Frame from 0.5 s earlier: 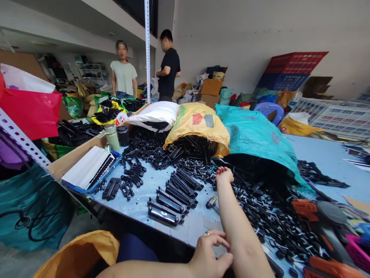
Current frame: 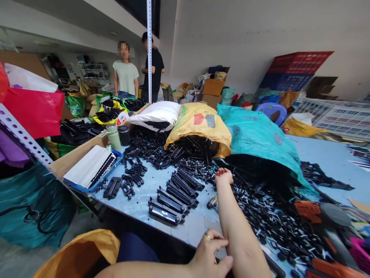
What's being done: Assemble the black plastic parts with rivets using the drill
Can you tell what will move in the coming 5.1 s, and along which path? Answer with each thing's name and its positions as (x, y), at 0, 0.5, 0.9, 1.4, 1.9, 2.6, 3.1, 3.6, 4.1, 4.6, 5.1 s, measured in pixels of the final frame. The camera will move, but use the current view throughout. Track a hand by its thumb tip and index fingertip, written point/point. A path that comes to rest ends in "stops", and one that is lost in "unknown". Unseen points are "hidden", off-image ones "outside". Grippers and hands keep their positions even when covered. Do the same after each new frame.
bunch of assembled black plastic parts: (176, 196) (176, 196) (176, 196) (176, 196) (177, 195) (176, 197) (162, 216) (148, 235) outside hidden hidden
left hand: (231, 264)/(234, 249) (220, 242)/(222, 231) outside/(243, 249) (216, 211)/(213, 194) (153, 213)/(151, 210) (154, 226)/(156, 231) (157, 223)/(158, 221) (133, 239)/(138, 231) outside (113, 221)/(111, 215) (142, 182)/(140, 180)
right hand: (227, 168)/(224, 169) (235, 173)/(234, 172) (236, 170)/(235, 170) (223, 162)/(220, 162) (188, 182)/(189, 174) (183, 187)/(183, 181) (164, 200)/(163, 193) (143, 236)/(138, 215) outside (124, 259)/(126, 254) (161, 230)/(158, 229)

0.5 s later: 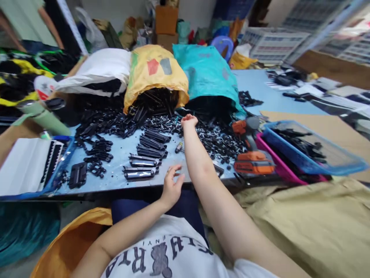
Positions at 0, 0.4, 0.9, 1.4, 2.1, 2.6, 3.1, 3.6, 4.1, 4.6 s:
bunch of assembled black plastic parts: (147, 154) (147, 154) (147, 154) (148, 154) (146, 157) (137, 177) (126, 198) (91, 258) hidden hidden
left hand: (184, 175)/(185, 167) (199, 198)/(198, 173) (179, 154)/(175, 142) (127, 179)/(125, 177) (133, 187)/(137, 189) (134, 185)/(135, 183) (114, 207)/(119, 198) (84, 262)/(92, 255) (90, 202)/(87, 199) (110, 157)/(107, 155)
right hand: (193, 116)/(192, 116) (194, 113)/(193, 113) (183, 109)/(180, 110) (155, 139)/(155, 132) (151, 146)/(150, 140) (134, 164)/(134, 158) (120, 203)/(113, 188) (79, 274)/(93, 252) (111, 224)/(114, 218) (138, 189)/(136, 188)

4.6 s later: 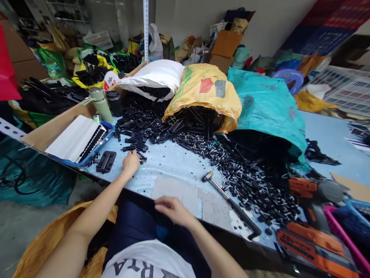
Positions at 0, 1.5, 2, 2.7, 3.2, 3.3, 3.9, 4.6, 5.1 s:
long black plastic channel: hidden (198, 191) (197, 197) (194, 188) (191, 197) (188, 196) (170, 190) stops
short black plastic link: (136, 156) (172, 176) (187, 182) (190, 183) (185, 191) (184, 192) (178, 200) stops
slim black plastic arm: hidden hidden hidden hidden (241, 147) (241, 149) (223, 199) (206, 208) (214, 205)
left hand: (137, 157)/(135, 154) (171, 179)/(172, 173) (184, 187)/(186, 178) (185, 187)/(190, 180) (179, 193)/(190, 190) (177, 190)/(189, 189) (197, 188)/(194, 179) (189, 209)/(188, 194) (200, 191)/(201, 178)
right hand: (156, 205)/(154, 202) (200, 199)/(200, 187) (194, 187)/(190, 176) (189, 193)/(189, 177) (234, 153)/(236, 150) (237, 152)/(237, 151) (206, 211)/(201, 197) (197, 210)/(199, 207) (202, 208)/(205, 204)

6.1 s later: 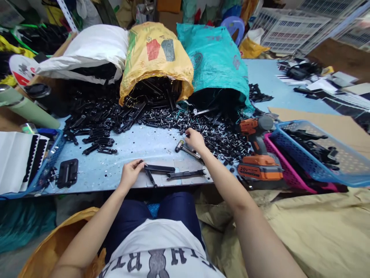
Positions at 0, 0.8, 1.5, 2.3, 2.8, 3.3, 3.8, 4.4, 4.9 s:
long black plastic channel: (159, 168) (159, 170) (161, 170) (153, 172) (154, 173) (171, 202) (152, 150) (144, 137) (144, 137)
slim black plastic arm: (186, 175) (186, 175) (186, 175) (186, 175) (186, 175) (185, 212) (158, 154) (146, 142) (146, 142)
long black plastic channel: hidden hidden hidden hidden hidden hidden hidden (163, 107) (165, 164)
short black plastic link: hidden hidden hidden hidden hidden hidden hidden (109, 136) (144, 155)
left hand: (143, 163)/(144, 162) (145, 166)/(146, 163) (156, 173)/(155, 162) (157, 183)/(151, 186) (153, 182)/(149, 183) (164, 194)/(160, 193) (161, 158)/(156, 144) (116, 128)/(111, 130) (142, 156)/(142, 149)
right hand: (187, 139)/(186, 135) (175, 168)/(174, 169) (175, 178)/(171, 168) (156, 179)/(150, 170) (157, 179)/(147, 171) (183, 201)/(187, 192) (156, 122)/(157, 119) (163, 110)/(165, 111) (171, 169)/(173, 156)

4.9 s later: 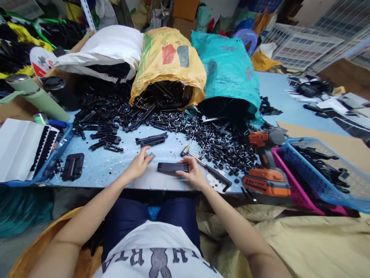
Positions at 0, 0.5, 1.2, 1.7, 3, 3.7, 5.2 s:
long black plastic channel: (172, 168) (168, 171) (166, 171) (155, 170) (161, 170) stops
short black plastic link: (151, 156) (155, 165) hidden hidden hidden (156, 182) (156, 182)
slim black plastic arm: hidden hidden hidden (191, 139) (174, 177) (183, 177) (184, 178)
left hand: (149, 157)/(149, 149) (158, 167)/(159, 157) (159, 169)/(161, 157) (162, 172)/(167, 166) (173, 184)/(168, 170) (181, 170)/(180, 156) unknown
right hand: (177, 173)/(180, 160) (166, 163)/(161, 153) (185, 141)/(183, 131) (193, 145)/(191, 141) (176, 180)/(180, 175) (180, 180)/(184, 176) (219, 144)/(222, 141)

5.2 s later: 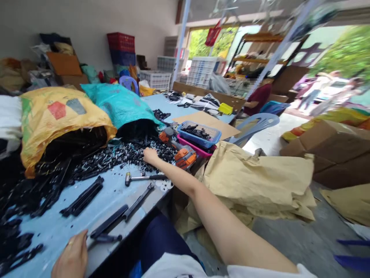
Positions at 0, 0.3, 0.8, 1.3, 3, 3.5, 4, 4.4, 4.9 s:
long black plastic channel: (110, 221) (110, 221) (110, 222) (111, 221) hidden (128, 233) (119, 234) (118, 213) (117, 218)
slim black plastic arm: (139, 202) (139, 202) (139, 202) (139, 202) hidden (139, 224) (133, 218) (126, 207) (124, 212)
right hand: (144, 157)/(146, 154) (136, 164)/(136, 162) (126, 204)/(124, 205) (123, 207)/(123, 210) (133, 260)/(138, 242) (130, 241)/(132, 215) (125, 234)/(122, 220) (126, 212)/(135, 197) (121, 222)/(125, 203)

